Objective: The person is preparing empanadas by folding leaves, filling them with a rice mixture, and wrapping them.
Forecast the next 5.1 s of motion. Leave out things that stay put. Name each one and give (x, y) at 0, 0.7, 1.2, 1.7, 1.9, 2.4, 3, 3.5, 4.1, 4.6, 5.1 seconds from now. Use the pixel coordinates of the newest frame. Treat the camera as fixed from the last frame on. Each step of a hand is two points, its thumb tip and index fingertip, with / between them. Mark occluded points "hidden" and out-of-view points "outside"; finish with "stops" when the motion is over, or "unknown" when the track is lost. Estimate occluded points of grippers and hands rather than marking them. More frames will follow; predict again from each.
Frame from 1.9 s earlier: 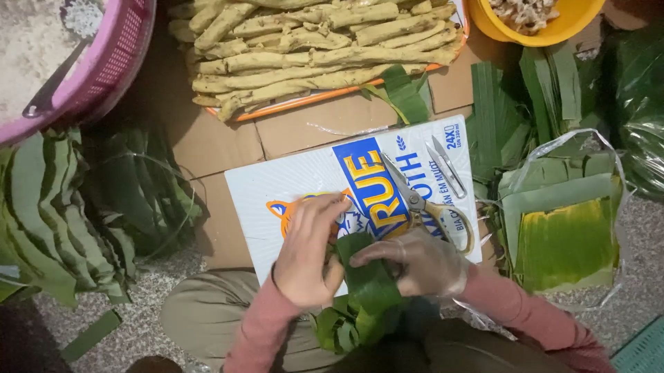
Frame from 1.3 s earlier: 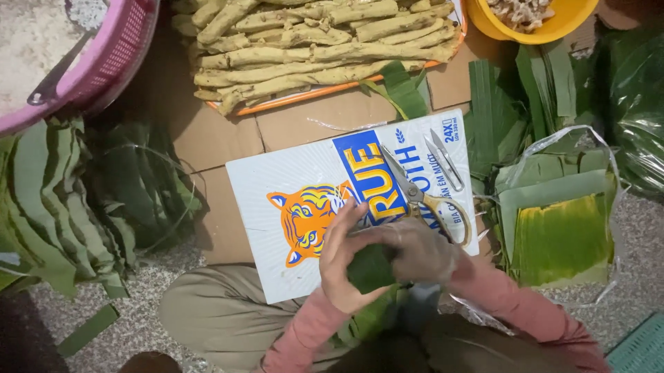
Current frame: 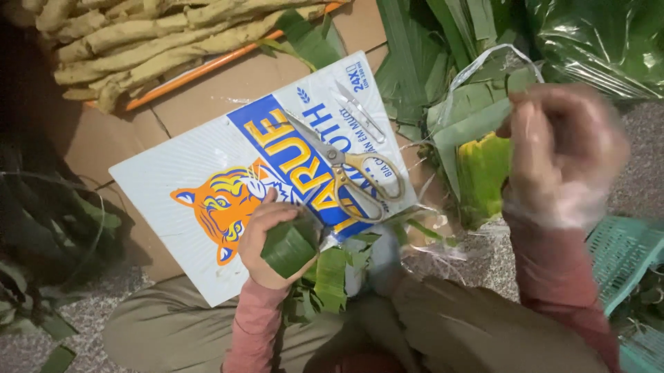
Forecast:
wrapped banana leaf parcel: (289, 248) (290, 246) (287, 246) (289, 244) (292, 243) (294, 242) (304, 238) (313, 234) (325, 219) (289, 218) (289, 213)
white plastic tying string: (436, 236) (421, 123) (363, 168) (310, 196) (281, 197) (285, 208) (290, 225) (293, 238) (302, 243) (273, 261) (292, 259)
left hand: (324, 241)/(293, 215) (325, 239)/(296, 212) (315, 241)/(291, 213) (318, 241)/(291, 213) (320, 240)/(292, 206) (318, 238)/(292, 208) (329, 211)/(324, 199) (332, 226)/(305, 205) (316, 214)/(311, 194) (311, 210)/(284, 198) (263, 255)/(277, 185)
right hand: (525, 107)/(518, 111) (472, 190)/(481, 168) (369, 179)/(374, 170) (317, 169)/(314, 162) (329, 194)/(322, 200) (303, 209)/(298, 210) (298, 226)/(298, 222) (344, 215)/(347, 223) (311, 298)/(300, 288) (317, 200)/(306, 186) (282, 249)/(308, 247)

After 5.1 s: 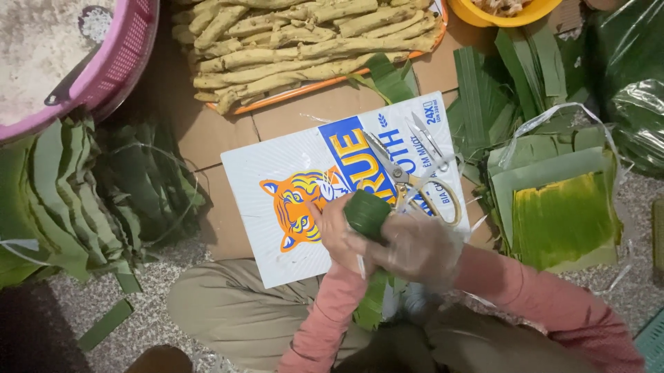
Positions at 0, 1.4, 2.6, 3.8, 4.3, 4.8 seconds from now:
wrapped banana leaf parcel: (366, 214) (368, 222) (359, 227) stops
white plastic tying string: (361, 254) (368, 228) (372, 240) (373, 242) (362, 238) (367, 235)
left hand: (343, 242)/(357, 191) (363, 240)/(361, 234) (360, 230)/(359, 231) (362, 240)/(358, 232) (345, 230)/(340, 223) (353, 232)/(348, 225)
right hand: (355, 244)/(375, 248) (374, 245)/(365, 238) (392, 231)/(370, 247) (379, 239)/(374, 237) (395, 262)/(392, 250) (419, 281)/(400, 265)

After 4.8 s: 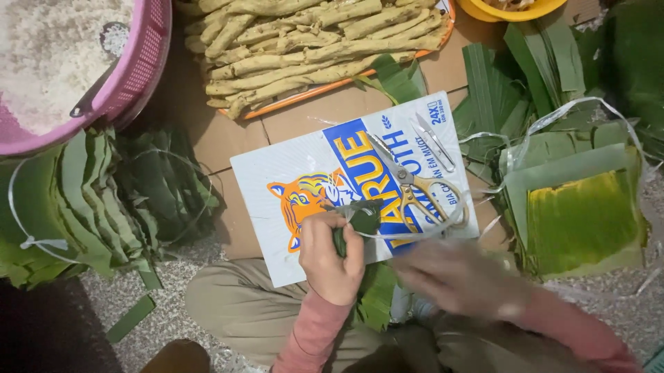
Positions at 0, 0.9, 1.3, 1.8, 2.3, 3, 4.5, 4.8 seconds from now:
white plastic tying string: (365, 234) (363, 207) (362, 211) (363, 212) (362, 217) (352, 222) (353, 232) (359, 223)
small metal snips: (434, 142) (434, 142) (434, 142) (434, 142) (434, 142) (423, 140) (407, 162) (431, 155)
left hand: (349, 230)/(344, 223) (365, 237)/(361, 227) (366, 237)/(363, 230) (372, 242)/(368, 232) (363, 236)/(360, 232) (359, 233)/(350, 211) (366, 244)/(351, 223) (359, 242)/(355, 235)
right hand: (417, 281)/(400, 265) (373, 233)/(373, 223) (378, 239)/(374, 235) (381, 238)/(373, 233) (376, 241)/(370, 241) (416, 157)/(424, 141) (409, 172)/(414, 160) (366, 243)/(370, 231)

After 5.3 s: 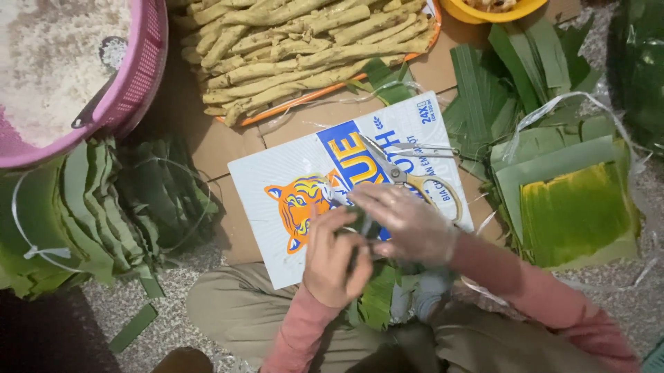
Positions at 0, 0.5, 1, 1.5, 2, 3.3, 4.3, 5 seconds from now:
wrapped banana leaf parcel: (358, 226) (341, 222) (350, 229) (341, 234) (330, 229) (359, 224) (210, 270) hidden
white plastic tying string: (365, 226) (339, 224) (346, 242) (336, 231) (323, 222) (361, 238) (211, 262) hidden
black cord: hidden hidden hidden (363, 265) (363, 240) (392, 254) (354, 222) (362, 211)
left hand: (364, 246)/(359, 237) (355, 248)/(327, 198) (357, 264)/(339, 198) (338, 235)/(351, 206) (326, 230)/(332, 201) (362, 264)/(349, 208) (255, 291)/(180, 265) (341, 228)/(338, 225)
right hand: (360, 244)/(354, 196) (375, 251)/(365, 209) (385, 226)/(368, 211) (376, 257)/(370, 243) (379, 245)/(383, 242) (385, 266)/(384, 258) (417, 257)/(410, 215) unknown

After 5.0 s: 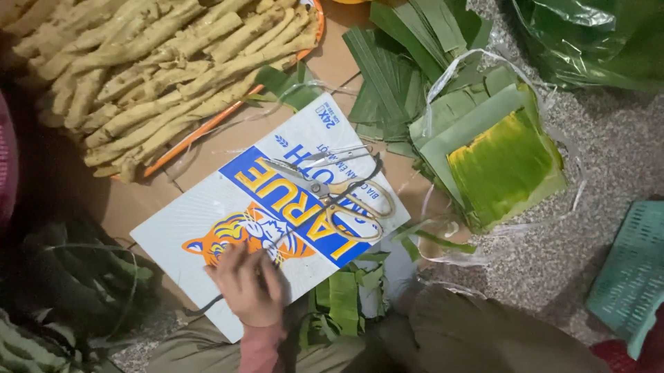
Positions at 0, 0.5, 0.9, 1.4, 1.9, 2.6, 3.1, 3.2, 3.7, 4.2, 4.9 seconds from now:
black cord: (290, 230) (194, 293) stops
layered banana leaf sheets: (500, 166) (494, 157) (490, 153) (493, 190) (273, 234) (256, 231) stops
metal ladle: outside outside outside outside outside outside outside outside outside outside (20, 180)
scoop of white rice: hidden hidden hidden hidden hidden hidden hidden hidden hidden outside (67, 162)
left hand: (267, 258)/(262, 256) (405, 278)/(407, 262) (442, 238)/(442, 227) (446, 218)/(441, 186) (255, 267)/(249, 253) (138, 210)/(136, 197) (116, 215)/(130, 201) (112, 217)/(125, 201) (107, 217)/(124, 202) (110, 216)/(124, 201) (158, 208)/(155, 197)

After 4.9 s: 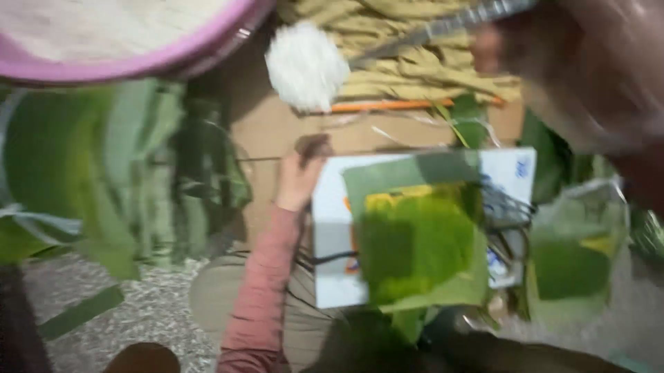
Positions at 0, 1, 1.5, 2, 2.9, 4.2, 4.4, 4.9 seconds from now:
metal ladle: (306, 68) (416, 207) (445, 211) outside outside stops
scoop of white rice: (306, 66) (408, 224) stops
piece of yellow bean paste: hidden hidden hidden hidden (450, 12) (431, 23) (465, 15) (420, 217)
left hand: (322, 153)/(324, 140) (335, 162)/(331, 141) (334, 161)/(329, 139) (340, 157)/(332, 132) (335, 157)/(331, 128) (337, 156)/(332, 128) (336, 156)/(332, 128) (332, 153)/(326, 131)
right hand: outside (509, 327)/(507, 305) (599, 286)/(591, 299) outside (474, 24)/outside (440, 30)/(443, 34) (476, 2)/outside (419, 206)/(416, 199)

